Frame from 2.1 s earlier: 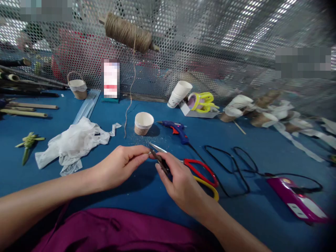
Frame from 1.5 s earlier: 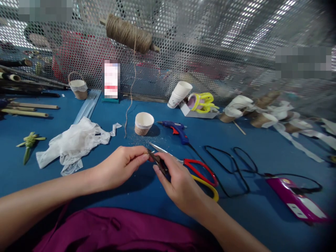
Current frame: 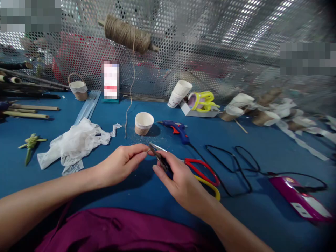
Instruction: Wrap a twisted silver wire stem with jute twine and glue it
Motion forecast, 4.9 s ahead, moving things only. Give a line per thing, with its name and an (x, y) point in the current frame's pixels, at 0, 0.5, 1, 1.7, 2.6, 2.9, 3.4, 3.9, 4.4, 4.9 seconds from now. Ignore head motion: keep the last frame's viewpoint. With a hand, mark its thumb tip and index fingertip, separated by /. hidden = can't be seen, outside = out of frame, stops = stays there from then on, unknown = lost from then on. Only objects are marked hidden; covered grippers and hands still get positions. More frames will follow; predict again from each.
twisted silver wire stem: (147, 152) (147, 152) (148, 152) (147, 156) (146, 160) (146, 160) (147, 153) (145, 156) stops
left hand: (148, 153)/(155, 156) (147, 154)/(157, 156) (148, 153)/(151, 159) (148, 157)/(148, 165) (147, 161)/(146, 168) (147, 161)/(146, 169) (148, 154)/(144, 158) (146, 157)/(144, 161) (147, 156)/(145, 161) (145, 151)/(145, 162)
right hand: (155, 165)/(152, 154) (155, 165)/(153, 153) (157, 164)/(154, 155) (154, 169)/(153, 156) (154, 171)/(151, 158) (155, 171)/(152, 163) (154, 168)/(154, 156) stops

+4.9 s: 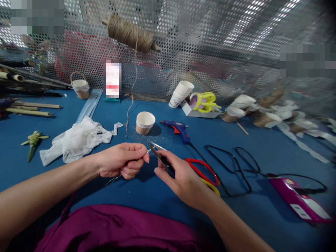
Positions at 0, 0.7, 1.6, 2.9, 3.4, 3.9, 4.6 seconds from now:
small dark pliers: (164, 162) (164, 162) (163, 163) (173, 101) (156, 105) (154, 109) (154, 109)
twisted silver wire stem: (146, 153) (147, 150) (148, 150) (143, 143) (142, 136) (128, 167) (127, 165)
left hand: (146, 150)/(146, 161) (147, 150)/(146, 159) (151, 149)/(149, 157) (146, 141)/(141, 147) (143, 138)/(143, 139) (151, 155)/(149, 151) (143, 151)/(144, 149)
right hand: (155, 167)/(153, 157) (154, 166)/(153, 155) (153, 166)/(153, 156) (165, 105)/(167, 99) (151, 103)/(151, 103) (150, 141)/(152, 147) (146, 139)/(149, 147)

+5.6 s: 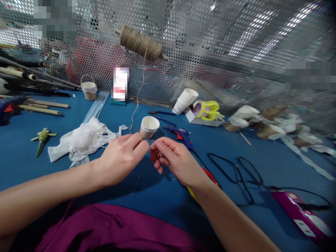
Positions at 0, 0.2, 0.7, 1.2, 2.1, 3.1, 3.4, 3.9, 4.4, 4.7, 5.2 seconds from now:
twisted silver wire stem: (150, 146) (150, 147) (135, 161) (148, 146) (149, 143) (148, 143) (148, 146) (139, 165) (153, 143) (151, 145) (146, 157)
left hand: (141, 147)/(140, 155) (144, 149)/(142, 155) (148, 153)/(144, 158) (142, 145)/(142, 152) (142, 146)/(143, 148) (140, 145)/(142, 149) (142, 149)/(146, 151) (149, 154)/(144, 156) (151, 149)/(147, 146) (146, 148)/(146, 151) (150, 150)/(147, 154)
right hand: (154, 141)/(152, 150) (151, 145)/(152, 150) (151, 150)/(151, 155) (150, 142)/(152, 149) (150, 138)/(151, 146) (151, 141)/(149, 146) (152, 141)/(151, 145) (155, 145)/(152, 150) (159, 137)/(158, 143) (157, 140)/(154, 144) (155, 140)/(153, 146)

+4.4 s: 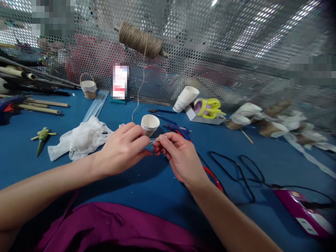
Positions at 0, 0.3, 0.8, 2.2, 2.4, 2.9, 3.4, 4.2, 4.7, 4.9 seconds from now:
twisted silver wire stem: (152, 141) (151, 143) (145, 155) (150, 144) (150, 146) (149, 144) (151, 147) (148, 145) (149, 148) (144, 157)
left hand: (151, 147)/(147, 145) (145, 146)/(146, 149) (150, 149)/(146, 152) (151, 149)/(143, 154) (149, 149)/(145, 153) (148, 149)/(141, 152) (141, 146)/(143, 150) (141, 147)/(141, 150) (143, 148)/(146, 152) (148, 151)/(147, 155)
right hand: (158, 135)/(158, 141) (157, 139)/(154, 142) (155, 138)/(153, 144) (149, 145)/(149, 146) (153, 141)/(153, 145) (159, 136)/(158, 141) (153, 148)/(152, 155) (154, 139)/(154, 145) (152, 142)/(150, 149) (152, 143)/(151, 150)

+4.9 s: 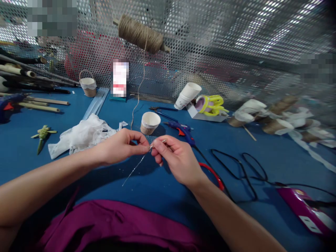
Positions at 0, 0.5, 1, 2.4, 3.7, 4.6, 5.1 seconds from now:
twisted silver wire stem: (144, 155) (144, 155) (141, 143) (151, 141) (151, 143) (145, 140) (154, 140)
left hand: (149, 148)/(147, 153) (149, 146)/(153, 143) (151, 142)/(150, 144) (142, 143)/(142, 141) (150, 141)/(144, 146) (146, 144)/(140, 145) (144, 137)/(144, 139)
right hand: (153, 140)/(152, 148) (157, 135)/(157, 142) (159, 136)/(156, 143) (157, 143)/(153, 154) (153, 141)/(151, 153) (151, 144)/(149, 154) (166, 132)/(154, 141)

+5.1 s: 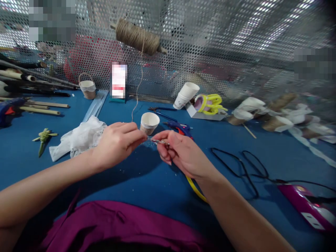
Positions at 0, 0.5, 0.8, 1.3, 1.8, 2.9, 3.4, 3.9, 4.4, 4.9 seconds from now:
twisted silver wire stem: (153, 140) (149, 149) (147, 153) (148, 144) (151, 143) (152, 149) (154, 143) (154, 141) (159, 135) (153, 139)
left hand: (144, 137)/(143, 139) (147, 148)/(149, 148) (148, 146)/(148, 147) (149, 146)/(148, 147) (153, 138)/(148, 149) (151, 151)/(150, 155) (148, 150)/(153, 148) (153, 142)/(149, 145) (154, 140)/(146, 150) (148, 143)/(145, 146)
right hand: (164, 131)/(153, 141) (157, 134)/(158, 138) (155, 137)/(157, 139) (156, 137)/(158, 138) (159, 138)/(160, 140) (158, 139)/(160, 141) (159, 133)/(161, 137) (161, 136)/(163, 137) (167, 129)/(169, 132) (158, 133)/(160, 136)

